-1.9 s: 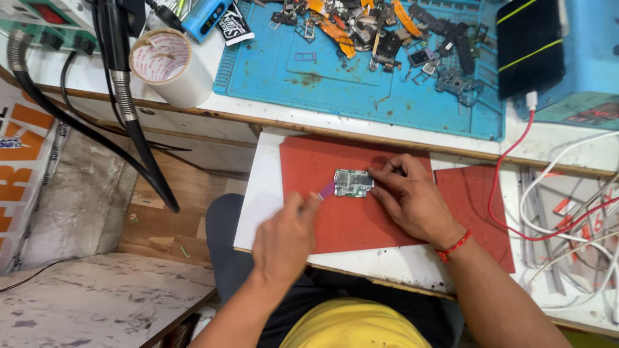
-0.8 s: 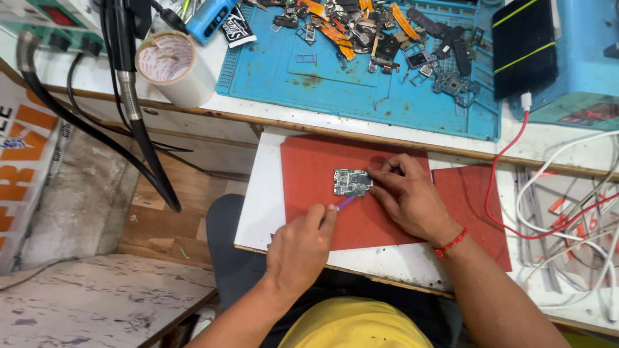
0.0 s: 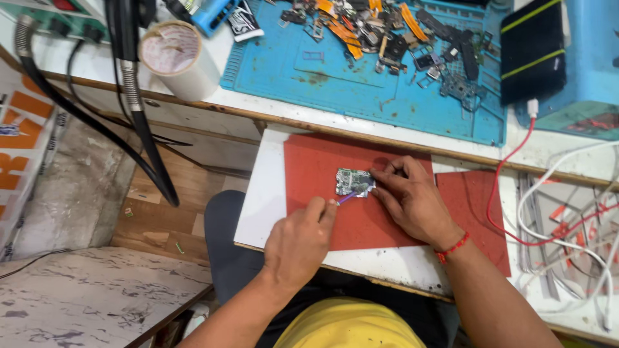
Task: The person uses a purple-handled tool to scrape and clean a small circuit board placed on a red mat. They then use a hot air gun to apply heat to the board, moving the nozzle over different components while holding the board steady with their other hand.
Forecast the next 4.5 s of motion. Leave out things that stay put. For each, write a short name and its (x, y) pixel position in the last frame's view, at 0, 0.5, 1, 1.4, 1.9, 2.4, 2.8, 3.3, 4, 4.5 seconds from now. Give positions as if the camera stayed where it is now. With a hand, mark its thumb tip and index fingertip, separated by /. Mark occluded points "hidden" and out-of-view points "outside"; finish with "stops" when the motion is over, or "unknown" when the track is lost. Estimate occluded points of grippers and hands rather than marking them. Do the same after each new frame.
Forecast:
purple-handled cleaning brush: (344, 199) (342, 192) (320, 186) (326, 200) (331, 197) (334, 199) (332, 200) (338, 202) stops
left hand: (324, 217)/(330, 200) (326, 208)/(331, 194) (299, 208)/(308, 191) (309, 214)/(316, 199) (307, 213)/(318, 196) (313, 216)/(325, 196) (314, 219)/(324, 198) (319, 221)/(327, 202) (320, 222)/(323, 209) (315, 223)/(322, 206)

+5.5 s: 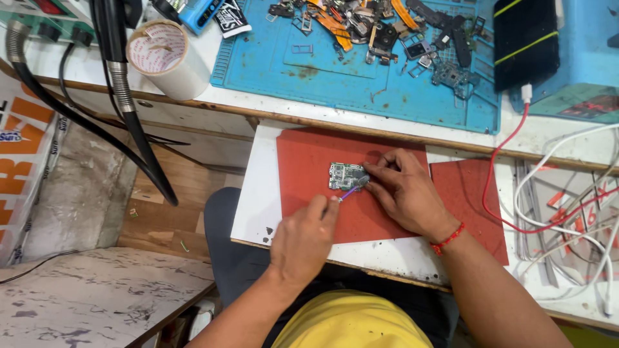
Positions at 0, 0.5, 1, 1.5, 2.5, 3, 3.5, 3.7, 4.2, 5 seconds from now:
purple-handled cleaning brush: (345, 195) (333, 193) (322, 187) (318, 184) (324, 185) (325, 185) (325, 185) (326, 188) (324, 185) (321, 186)
left hand: (326, 215)/(332, 198) (316, 211)/(322, 197) (308, 205)/(313, 191) (302, 205)/(305, 194) (312, 207)/(314, 192) (309, 207)/(312, 192) (308, 209)/(310, 191) (315, 208)/(315, 193) (312, 206)/(313, 192) (309, 210)/(309, 193)

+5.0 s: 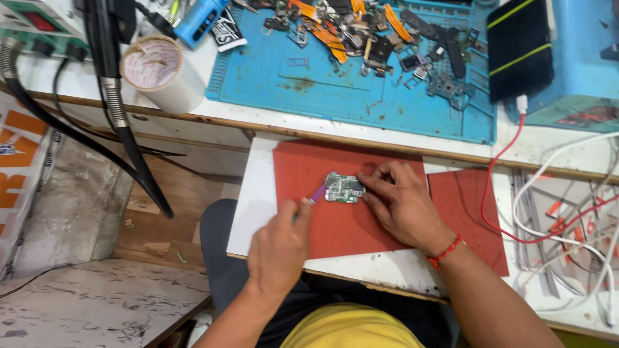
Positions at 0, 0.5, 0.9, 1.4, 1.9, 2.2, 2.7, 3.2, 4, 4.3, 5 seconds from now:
purple-handled cleaning brush: (316, 195) (318, 193) (330, 205) (327, 205) (321, 199) (304, 188) (337, 223) (370, 219) (354, 207) (357, 202) (347, 200)
left hand: (303, 220)/(303, 203) (303, 218)/(305, 200) (307, 225)/(316, 205) (311, 223)/(317, 205) (306, 218)/(313, 202) (288, 214)/(292, 195) (332, 236)/(346, 231) (340, 213)/(328, 182) (340, 214)/(329, 183) (340, 212)/(325, 182) (341, 213)/(316, 183)
right hand: (367, 197)/(361, 177) (367, 195)/(361, 175) (367, 196)/(361, 174) (369, 198)/(362, 176) (369, 199)/(363, 177) (371, 197)/(365, 177) (342, 247)/(335, 232) (399, 260)/(384, 225) (383, 252)/(360, 214) (384, 244)/(365, 208) (382, 235)/(358, 199)

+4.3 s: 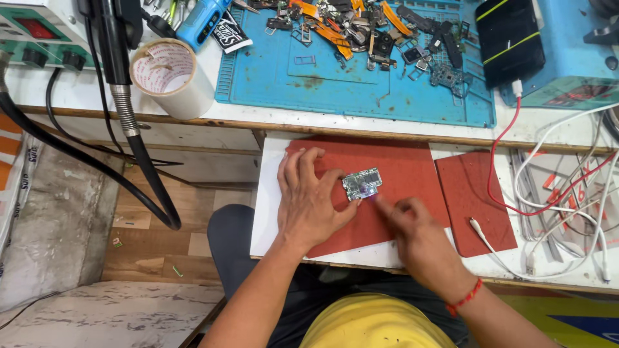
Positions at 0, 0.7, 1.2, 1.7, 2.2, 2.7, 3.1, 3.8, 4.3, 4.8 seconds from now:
purple-handled cleaning brush: (369, 192) (359, 192) (368, 179) (347, 185) (371, 186) (366, 177) (370, 174) (368, 171) (365, 195) (362, 197)
left hand: (356, 203)/(339, 175) (357, 204)/(329, 177) (355, 206)/(332, 181) (351, 210)/(331, 169) (354, 213)/(333, 176) (351, 205)/(334, 183) (351, 204)/(333, 187) (351, 202)/(333, 184) (353, 199)/(335, 181) (354, 200)/(333, 172)
right hand: (399, 231)/(379, 197) (396, 222)/(370, 190) (403, 216)/(374, 178) (388, 224)/(361, 191) (406, 219)/(379, 183) (401, 209)/(373, 177) (402, 205)/(380, 175) (405, 207)/(378, 171) (401, 236)/(373, 197) (403, 232)/(372, 196)

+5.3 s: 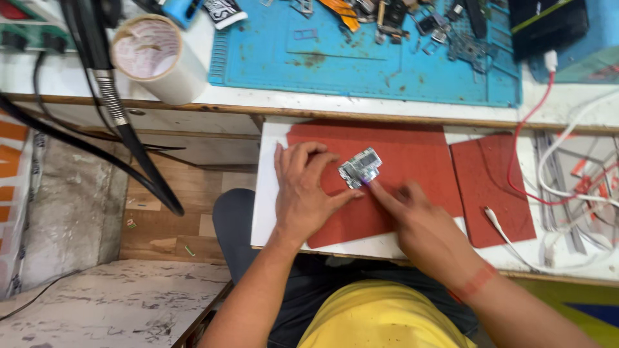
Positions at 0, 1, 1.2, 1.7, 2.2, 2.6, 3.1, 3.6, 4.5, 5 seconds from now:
purple-handled cleaning brush: (365, 180) (381, 159) (376, 165) (380, 161) (380, 168) (377, 163) (370, 173) (371, 168) (367, 175) (380, 170)
left hand: (359, 197)/(336, 160) (359, 196)/(339, 172) (359, 197)/(338, 173) (359, 195)/(338, 173) (359, 195)/(339, 172) (359, 195)/(339, 174) (359, 193)/(341, 171) (360, 193)/(341, 171) (359, 191)/(339, 165) (360, 196)/(340, 174)
right hand: (408, 222)/(373, 176) (415, 199)/(392, 161) (409, 200)/(386, 167) (408, 198)/(389, 161) (410, 208)/(386, 169) (405, 201)/(387, 168) (405, 211)/(379, 178) (403, 203)/(379, 171) (408, 211)/(376, 176) (421, 207)/(390, 170)

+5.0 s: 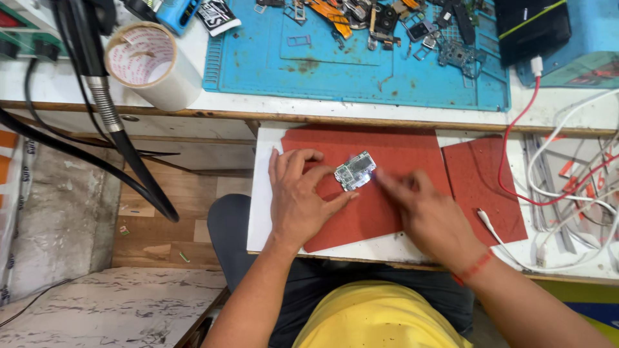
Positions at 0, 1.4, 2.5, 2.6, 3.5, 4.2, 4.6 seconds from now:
purple-handled cleaning brush: (371, 171) (364, 177) (367, 162) (367, 169) (370, 159) (367, 179) (358, 191)
left hand: (353, 197)/(332, 175) (350, 194)/(331, 169) (346, 197)/(324, 176) (346, 194)/(325, 174) (348, 191)/(332, 167) (350, 195)/(332, 170) (349, 199)/(321, 155)
right hand: (413, 207)/(382, 171) (401, 214)/(369, 175) (402, 203)/(378, 163) (401, 209)/(374, 168) (405, 195)/(380, 160) (410, 216)/(375, 176) (398, 232)/(366, 186)

